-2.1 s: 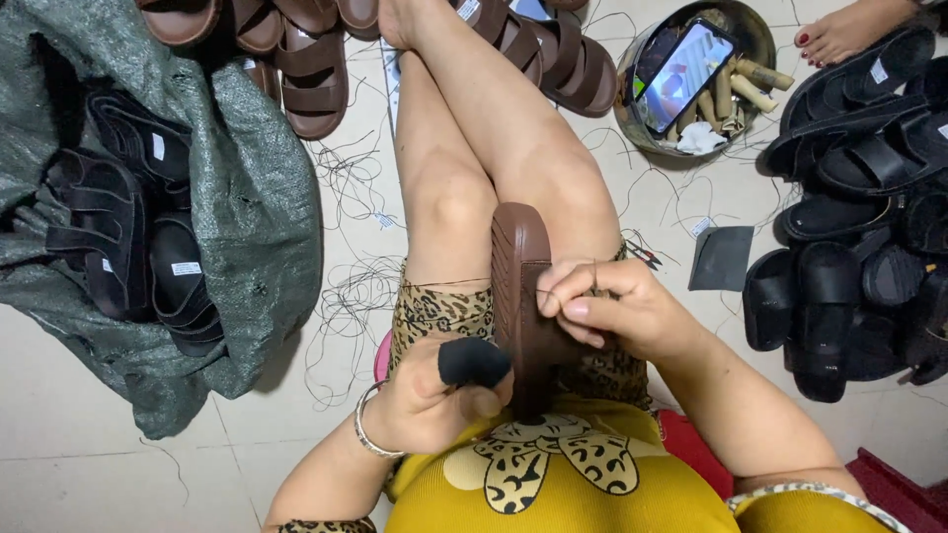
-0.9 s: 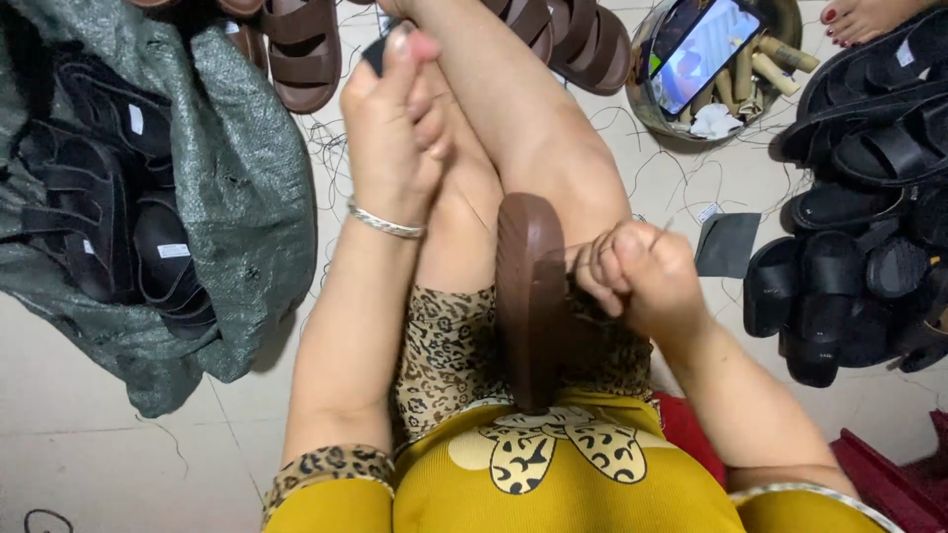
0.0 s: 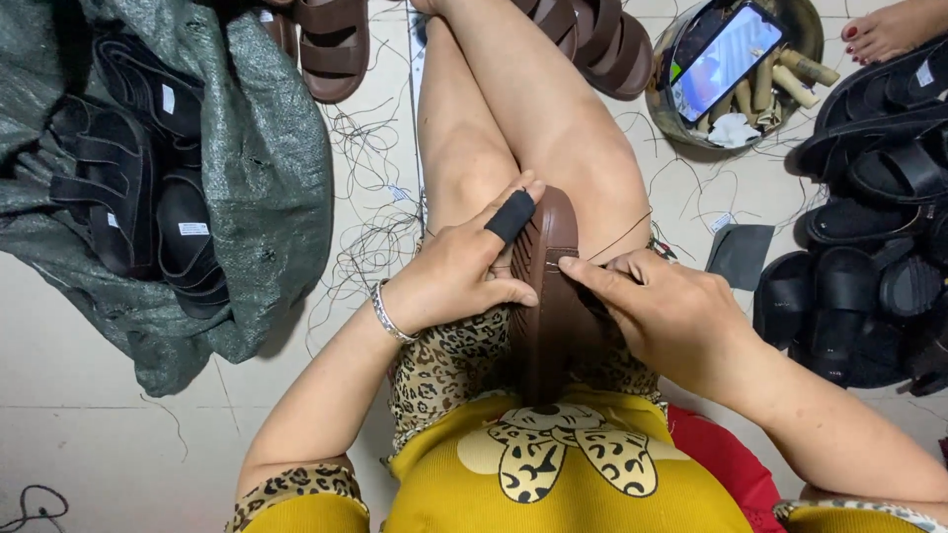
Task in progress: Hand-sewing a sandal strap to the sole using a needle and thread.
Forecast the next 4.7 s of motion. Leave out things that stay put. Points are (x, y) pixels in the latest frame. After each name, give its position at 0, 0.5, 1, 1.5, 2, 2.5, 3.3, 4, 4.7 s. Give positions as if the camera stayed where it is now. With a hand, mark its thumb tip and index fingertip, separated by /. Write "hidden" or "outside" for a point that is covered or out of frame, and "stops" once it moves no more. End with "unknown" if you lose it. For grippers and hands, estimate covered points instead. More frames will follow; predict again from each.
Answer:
brown sandal: (551, 296) (550, 292) (554, 293) (550, 291) (564, 289) (559, 252) (554, 292) stops
sewing awl: (592, 268) (592, 268) (594, 267) (561, 248) (591, 261) (682, 262) hidden hidden hidden
dark sewing thread: (615, 241) (615, 241) (615, 241) (519, 248) (477, 245) (574, 256) (505, 259) (575, 251) (495, 215)
left hand: (537, 306)/(537, 183) (535, 306)/(539, 184) (539, 304)/(542, 186) (549, 292)/(534, 191) (542, 272)/(550, 257) (578, 306)/(568, 323) (596, 396)/(573, 393) (554, 123)/(562, 111) (446, 190)/(445, 168)
right hand: (610, 299)/(570, 266) (621, 296)/(574, 264) (626, 290)/(578, 261) (564, 263)/(557, 207) (611, 275)/(584, 234) (633, 274)/(629, 277) (587, 308)/(563, 296) (592, 307)/(589, 303) (650, 275)/(619, 234)

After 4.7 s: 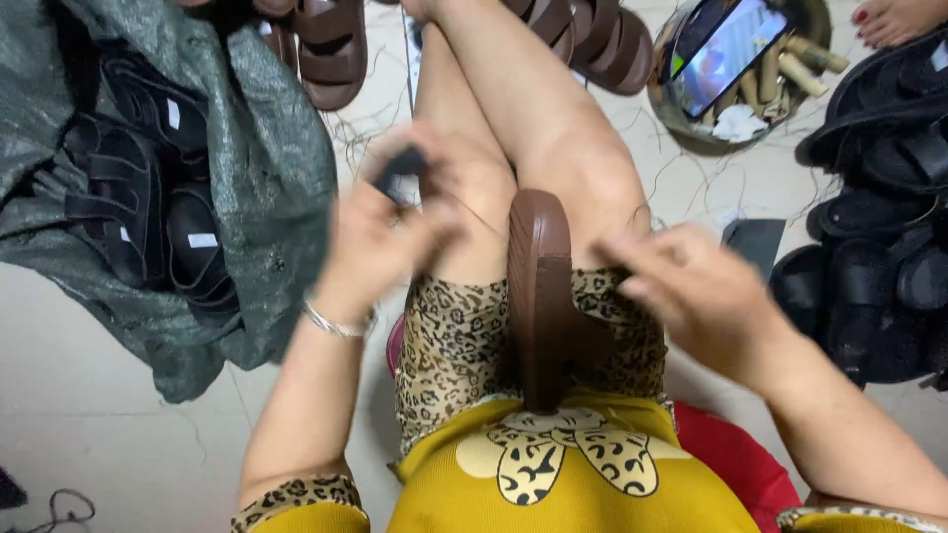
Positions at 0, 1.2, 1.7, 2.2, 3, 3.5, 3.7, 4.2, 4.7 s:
brown sandal: (544, 301) (546, 295) (554, 293) (553, 288) (550, 318) (543, 293) stops
sewing awl: hidden (586, 255) (635, 263) (702, 256) (676, 257) (634, 248) (616, 241) (626, 255) (635, 267)
dark sewing thread: (486, 222) (506, 254) (513, 255) (606, 258) (596, 265) (557, 248) (547, 233) (551, 235) (568, 248)
left hand: (437, 198)/(435, 176) (511, 275)/(498, 265) (501, 254)/(502, 247) (585, 312)/(549, 187) (577, 300)/(550, 194) (500, 257)/(493, 214) (498, 245)/(490, 210) (491, 240)/(494, 224) (493, 248)/(499, 261)
right hand: (647, 277)/(614, 237) (585, 269)/(574, 217) (660, 283)/(611, 231) (666, 272)/(649, 275) (629, 255)/(629, 272) (585, 255)/(583, 261) (568, 263)/(571, 260) (575, 252)/(582, 253) (590, 265)/(594, 262)

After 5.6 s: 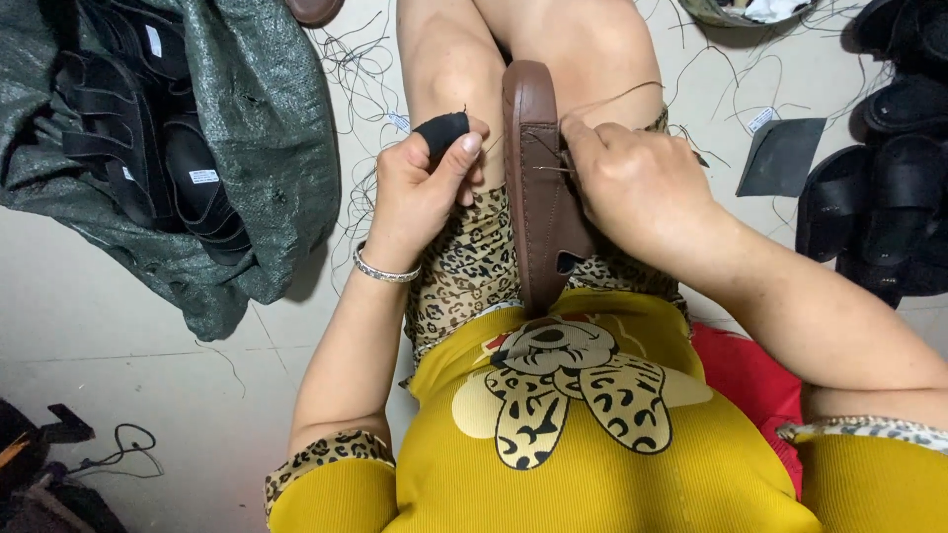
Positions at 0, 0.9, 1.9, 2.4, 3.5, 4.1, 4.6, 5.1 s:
brown sandal: (539, 190) (531, 190) (525, 174) (519, 186) (503, 196) (509, 183) (517, 181) (516, 180)
sewing awl: (567, 167) outside (655, 66) (553, 116) (546, 105) (561, 113) (556, 123) hidden
dark sewing thread: (551, 145) (616, 80) (571, 95) (606, 78) (393, 67) (552, 50) (580, 55) (592, 103)
left hand: (473, 138)/(485, 130) (487, 196)/(464, 210) (400, 59)/outside (530, 175)/(502, 112) (513, 143)/(474, 137) (503, 226)/(515, 218) (511, 136)/(499, 155) (464, 111)/(443, 57)
right hand: (585, 156)/(578, 142) outside (659, 82)/outside (597, 137)/(540, 108) (547, 116)/(539, 62) (567, 129)/(561, 87) (567, 133)/(565, 109) (668, 131)/(636, 93)

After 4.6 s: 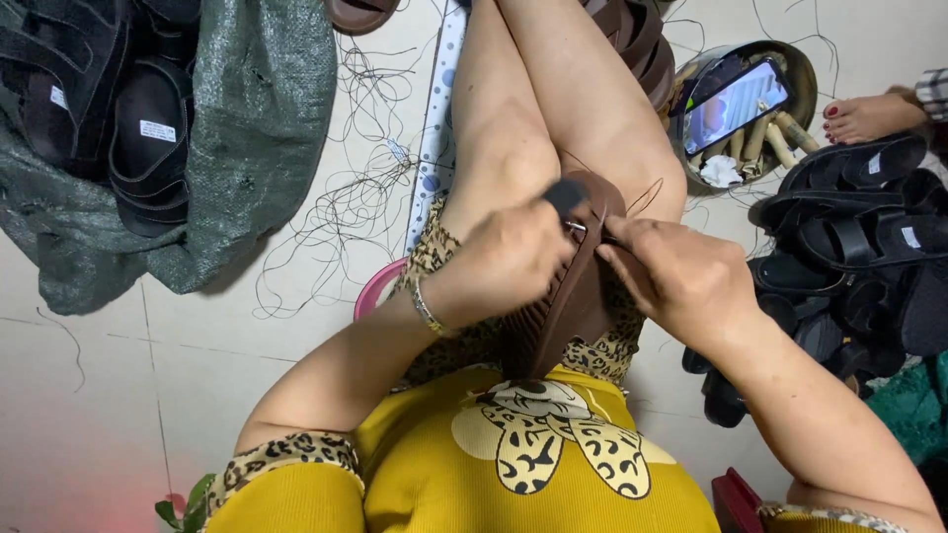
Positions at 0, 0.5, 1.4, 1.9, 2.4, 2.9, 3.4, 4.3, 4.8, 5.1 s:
brown sandal: (569, 278) (570, 278) (565, 287) (587, 260) (587, 260) (587, 260) (587, 260) (587, 260) (574, 270) (571, 269)
sewing awl: (607, 238) hidden hidden hidden (713, 243) hidden hidden hidden (604, 241) (597, 236)
dark sewing thread: (646, 195) (646, 237) (464, 219) (637, 232) (520, 201) (527, 208) (644, 221) (647, 198) (653, 193) (653, 193)
left hand: (573, 239)/(550, 247) (542, 205)/(542, 157) (556, 225)/(538, 176) (549, 225)/(554, 149) (570, 282)/(555, 303) (606, 303)/(572, 291) (573, 238)/(590, 240) (474, 125)/(449, 39) (566, 284)/(540, 217) (568, 281)/(541, 216)
right hand: (613, 249)/(620, 231) (696, 277)/(683, 242) (607, 227)/(602, 212) (706, 281)/(666, 230) (665, 240)/(654, 241) (614, 259)/(596, 244) (707, 213)/(726, 167) (731, 234)/(741, 170) (636, 276)/(607, 236) (642, 269)/(602, 232)

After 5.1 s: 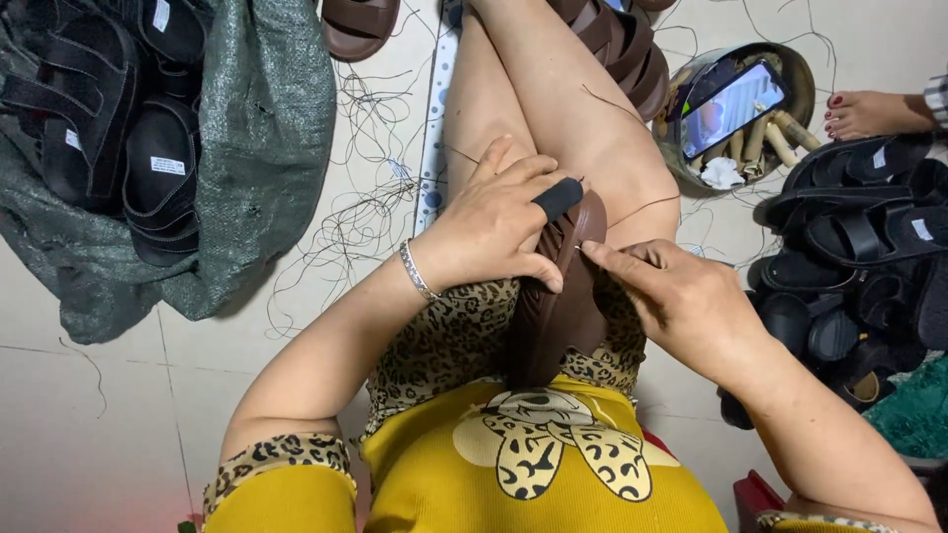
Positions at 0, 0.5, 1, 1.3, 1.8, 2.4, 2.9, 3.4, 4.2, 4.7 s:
brown sandal: (560, 290) (562, 288) (556, 293) (565, 287) (577, 292) (563, 314) (557, 312) (562, 303) (530, 291) (530, 291)
sewing awl: (590, 252) (594, 250) (599, 248) (603, 247) (608, 254) (663, 245) (667, 239) hidden hidden hidden
dark sewing thread: (637, 212) (637, 212) (637, 212) (660, 203) (654, 214) (615, 243) (620, 231) (613, 244) (603, 267) (581, 245)
left hand: (563, 297)/(535, 234) (567, 293)/(574, 189) (570, 290)/(546, 221) (553, 264)/(517, 258) (576, 263)/(554, 253) (607, 261)/(571, 263) (605, 264)/(586, 255) (587, 227)/(539, 258) (656, 59)/(694, 27) outside/(603, 0)
right hand: (636, 282)/(594, 249) (638, 288)/(594, 246) (604, 253)/(609, 254) (606, 259)/(608, 220) (620, 265)/(615, 251) (635, 250)/(643, 279) (633, 251)/(643, 267) (627, 252)/(617, 230) (618, 289)/(614, 288) (591, 309)/(587, 301)

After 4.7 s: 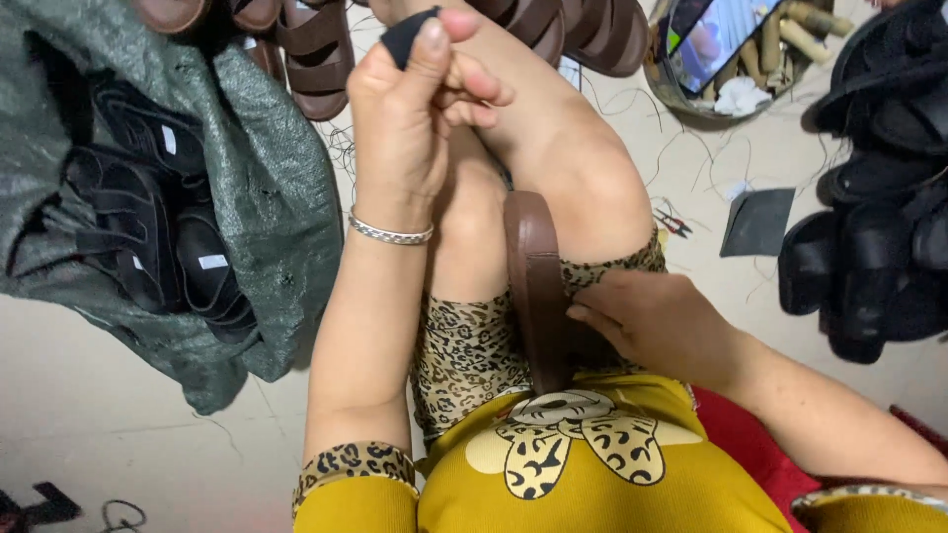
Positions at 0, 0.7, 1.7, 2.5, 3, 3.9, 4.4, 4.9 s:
brown sandal: (539, 293) (539, 293) (539, 293) (539, 293) (539, 293) (524, 329) (519, 321) (525, 340)
dark sewing thread: (548, 255) (552, 258) (520, 271) (426, 141) (474, 217) (533, 176) (532, 164) (449, 193)
red thread snips: (673, 222) hidden (631, 172) (584, 289) (519, 278) hidden hidden (530, 278)
left hand: (439, 26)/(471, 25) (367, 68)/(380, 82) (293, 311)/(270, 320) (377, 301)/(387, 302) (479, 507)/(492, 489) (476, 313)/(457, 318) (492, 288)/(448, 295) (386, 311)/(397, 319)
right hand: (576, 316)/(574, 306) (628, 221)/(617, 246) (628, 202)/(643, 188) (575, 278)/(555, 258) (519, 273)/(528, 251) (591, 232)/(584, 215) (588, 226)/(575, 213) (535, 273)/(542, 244)

